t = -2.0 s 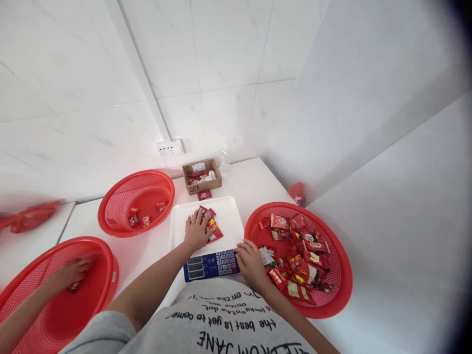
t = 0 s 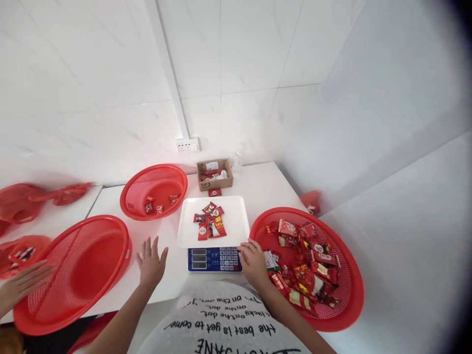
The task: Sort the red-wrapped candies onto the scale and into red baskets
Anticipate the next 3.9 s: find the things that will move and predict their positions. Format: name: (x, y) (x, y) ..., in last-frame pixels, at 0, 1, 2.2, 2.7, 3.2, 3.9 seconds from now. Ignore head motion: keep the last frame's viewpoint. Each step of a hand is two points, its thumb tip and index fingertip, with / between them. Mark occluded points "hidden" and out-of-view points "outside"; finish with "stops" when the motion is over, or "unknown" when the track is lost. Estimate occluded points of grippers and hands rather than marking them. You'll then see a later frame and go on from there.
red plastic basket: (74, 274) (74, 274) (59, 288) (92, 296) (117, 289) (116, 278)
red plastic basket: (154, 192) (154, 192) (154, 192) (154, 192) (154, 192) (120, 201)
left hand: (166, 247)/(159, 238) (155, 215)/(159, 217) (127, 235)/(116, 225) (142, 289)/(143, 269) (164, 271)/(165, 258) (131, 217)/(127, 222)

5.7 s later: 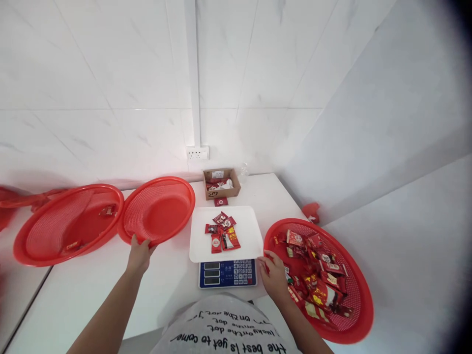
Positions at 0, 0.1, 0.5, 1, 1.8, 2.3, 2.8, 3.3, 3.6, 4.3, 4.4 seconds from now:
red plastic basket: (157, 210) (158, 203) (161, 199) stops
pair of red candies: (214, 238) (214, 238) (214, 238) (213, 236) (169, 201) (185, 195) (185, 195) hidden hidden hidden hidden
bunch of red and yellow candies: (228, 232) (228, 232) (228, 232) (228, 232) (228, 232) (231, 226) (232, 234) (180, 202) stops
left hand: (151, 237)/(136, 229) (159, 229)/(144, 222) (192, 234)/(185, 222) (227, 247)/(224, 226) (184, 201)/(178, 194) (239, 243)/(238, 218) (236, 235)/(236, 229) (185, 196)/(182, 198) (174, 210)/(172, 210) (232, 269)/(228, 267) (239, 268)/(235, 266)
right hand: (262, 263)/(257, 259) (262, 263)/(258, 259) (262, 262)/(258, 259) (262, 263)/(257, 258) (263, 262)/(257, 259) (263, 262)/(258, 259) (263, 262)/(257, 259) (263, 262)/(257, 259) (263, 261)/(259, 256) (281, 270)/(277, 260) (285, 264)/(283, 256)

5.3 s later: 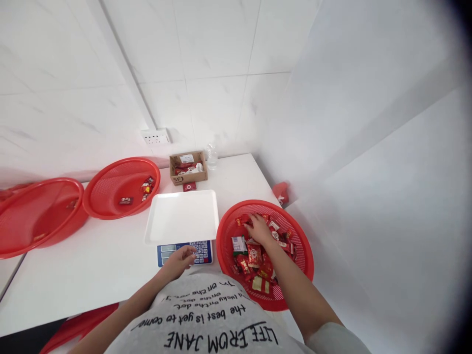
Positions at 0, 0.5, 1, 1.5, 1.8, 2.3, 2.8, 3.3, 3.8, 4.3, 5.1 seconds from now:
red candy packet with white print: hidden hidden hidden hidden (189, 233) (174, 221) stops
bunch of orange-red candies: hidden hidden (237, 230) (236, 227) (114, 238) (131, 236) (144, 224) (157, 219) (151, 213) stops
left hand: (197, 256)/(196, 253) (197, 261)/(195, 258) (185, 260)/(185, 255) (178, 257)/(180, 253) (173, 239)/(180, 234) (165, 225)/(166, 219) (167, 238)/(167, 230) (166, 252)/(169, 246) (170, 263)/(173, 256) stops
right hand: (245, 225)/(246, 216) (233, 232)/(236, 222) (243, 230)/(237, 228) (257, 223)/(260, 220) (194, 229)/(203, 226) (183, 228)/(189, 219) (187, 230)/(188, 217) (185, 236)/(183, 223) unknown

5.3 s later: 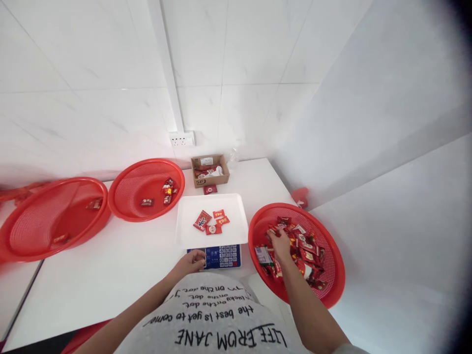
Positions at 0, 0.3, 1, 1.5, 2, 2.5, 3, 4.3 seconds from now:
handful of red candies: (275, 231) (249, 236) (192, 243) (208, 252) (203, 261) (203, 260) (203, 262) (218, 241)
left hand: (208, 262)/(205, 257) (217, 251)/(216, 241) (194, 237)/(197, 236) (214, 256)/(213, 263) (205, 259)/(206, 250) (204, 261)/(205, 252) (203, 260)/(204, 252) (215, 250)/(216, 241)
right hand: (268, 230)/(268, 227) (243, 235)/(245, 229) (220, 226)/(219, 219) (207, 247)/(204, 246) (229, 225)/(231, 223) (220, 228)/(222, 214) (221, 240)/(216, 227) (222, 248)/(217, 233)

